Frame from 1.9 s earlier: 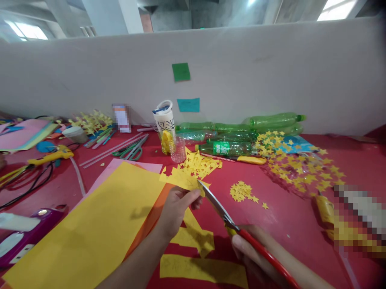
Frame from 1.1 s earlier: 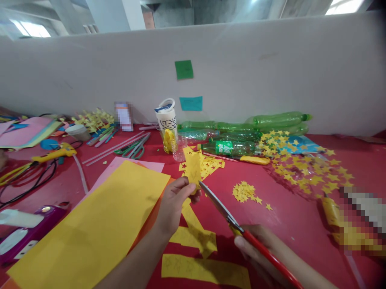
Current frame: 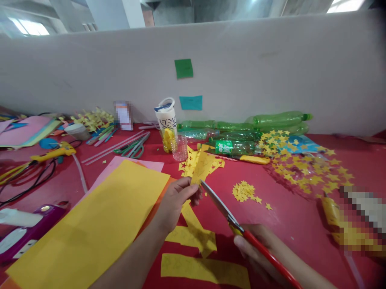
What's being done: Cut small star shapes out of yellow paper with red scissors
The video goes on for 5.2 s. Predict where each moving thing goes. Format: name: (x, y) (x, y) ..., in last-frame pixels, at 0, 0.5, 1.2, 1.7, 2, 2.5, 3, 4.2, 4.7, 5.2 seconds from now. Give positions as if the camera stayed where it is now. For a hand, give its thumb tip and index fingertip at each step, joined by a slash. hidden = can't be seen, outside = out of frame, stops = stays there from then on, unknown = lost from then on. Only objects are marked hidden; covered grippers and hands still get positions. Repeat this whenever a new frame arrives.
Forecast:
yellow paper strip with star cutouts: (202, 169) (210, 176) (213, 179) (213, 180) (213, 181) (212, 182) (206, 168) (207, 169) (212, 186) (215, 196)
right hand: (230, 233)/(248, 255) (235, 240)/(251, 258) (234, 237)/(252, 259) stops

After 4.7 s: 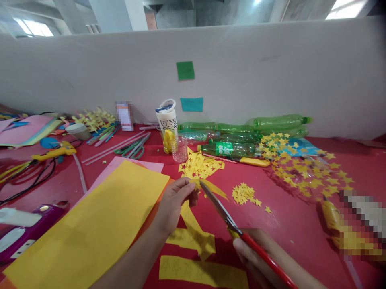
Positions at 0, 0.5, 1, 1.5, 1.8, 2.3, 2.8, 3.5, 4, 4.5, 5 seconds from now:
yellow paper strip with star cutouts: (212, 188) (215, 198) (215, 200) (215, 201) (214, 200) (213, 201) (212, 204) (214, 204) (216, 202) (219, 197) (218, 194)
left hand: (196, 185)/(198, 193) (195, 184)/(195, 192) (195, 187)/(194, 194) (195, 185)/(194, 191) (195, 186)/(196, 192) (196, 186)/(197, 193) (197, 187)/(197, 194) (195, 187)/(195, 194) (195, 188)/(196, 197) (199, 191)/(198, 202) (199, 190)/(199, 201)
right hand: (233, 235)/(248, 257) (234, 237)/(250, 256) (231, 243)/(249, 258) (229, 237)/(248, 259) (234, 244)/(248, 266) (232, 239)/(247, 265) unknown

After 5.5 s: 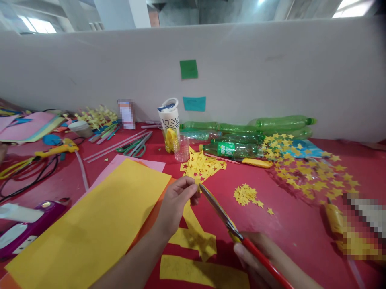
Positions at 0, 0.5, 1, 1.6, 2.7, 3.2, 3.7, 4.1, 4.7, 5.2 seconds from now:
yellow paper strip with star cutouts: (213, 205) (206, 205) (209, 201) (193, 206) (179, 213) (177, 214) (175, 216) stops
left hand: (196, 186)/(198, 192) (198, 190)/(197, 195) (201, 189)/(200, 195) (197, 191)/(197, 195) (196, 191)/(194, 197) stops

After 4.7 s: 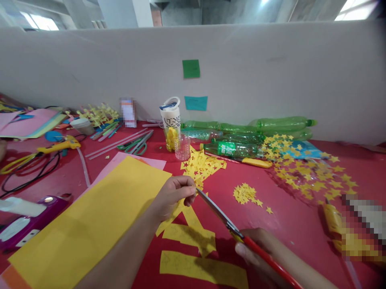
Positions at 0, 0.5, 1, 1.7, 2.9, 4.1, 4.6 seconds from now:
red-handled scissors: (236, 231) (236, 230) (236, 228) (236, 231) (266, 198) (255, 201) (253, 207)
yellow paper strip with star cutouts: (176, 213) (176, 212) (187, 200) (201, 206) (215, 208) (234, 231) (205, 193)
left hand: (196, 190)/(193, 194) (195, 188)/(194, 194) (197, 185)/(197, 196) (200, 185)/(200, 197) (218, 190)/(220, 200) (235, 217)/(232, 194) (209, 188)/(202, 196)
right hand: (233, 243)/(253, 257) (232, 240)/(251, 254) (235, 244)/(251, 261) (235, 253)/(250, 265) (258, 199)/(258, 220) (239, 210)/(251, 225) (241, 216)/(249, 230)

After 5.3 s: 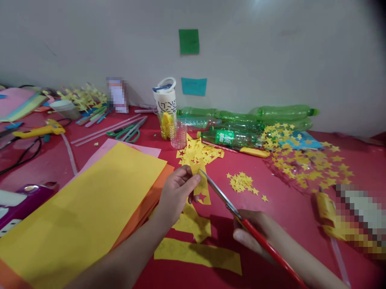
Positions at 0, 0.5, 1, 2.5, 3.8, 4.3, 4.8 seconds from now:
yellow paper strip with star cutouts: (201, 183) (202, 182) (201, 185) (203, 184) (207, 183) stops
left hand: (201, 175)/(199, 175) (202, 175)/(199, 179) (200, 176)/(199, 179) (200, 176)/(201, 180) (200, 178)/(200, 191) stops
right hand: (229, 233)/(245, 238) (228, 230)/(247, 237) (229, 233)/(249, 239) (228, 224)/(245, 242) (231, 233)/(245, 248) (229, 223)/(242, 247) (228, 226)/(244, 245)

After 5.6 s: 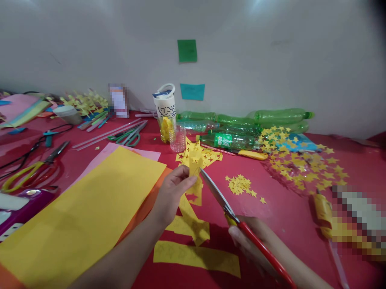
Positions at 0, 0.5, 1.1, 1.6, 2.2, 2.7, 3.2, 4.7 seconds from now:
yellow paper strip with star cutouts: (195, 181) (189, 179) (188, 177) (188, 178) (189, 177) (193, 184) (203, 190) (198, 174)
left hand: (197, 177)/(197, 178) (196, 173)/(195, 176) (194, 173)/(191, 177) (196, 174)/(193, 181) (195, 174)/(193, 180) (195, 177)/(196, 186) (200, 183)/(199, 194) (208, 193)/(206, 193)
right hand: (227, 224)/(242, 244) (222, 227)/(240, 241) (227, 234)/(242, 245) (225, 227)/(242, 246) (227, 227)/(244, 244) (227, 230)/(242, 245) (230, 234)/(243, 251) (237, 223)/(243, 248)

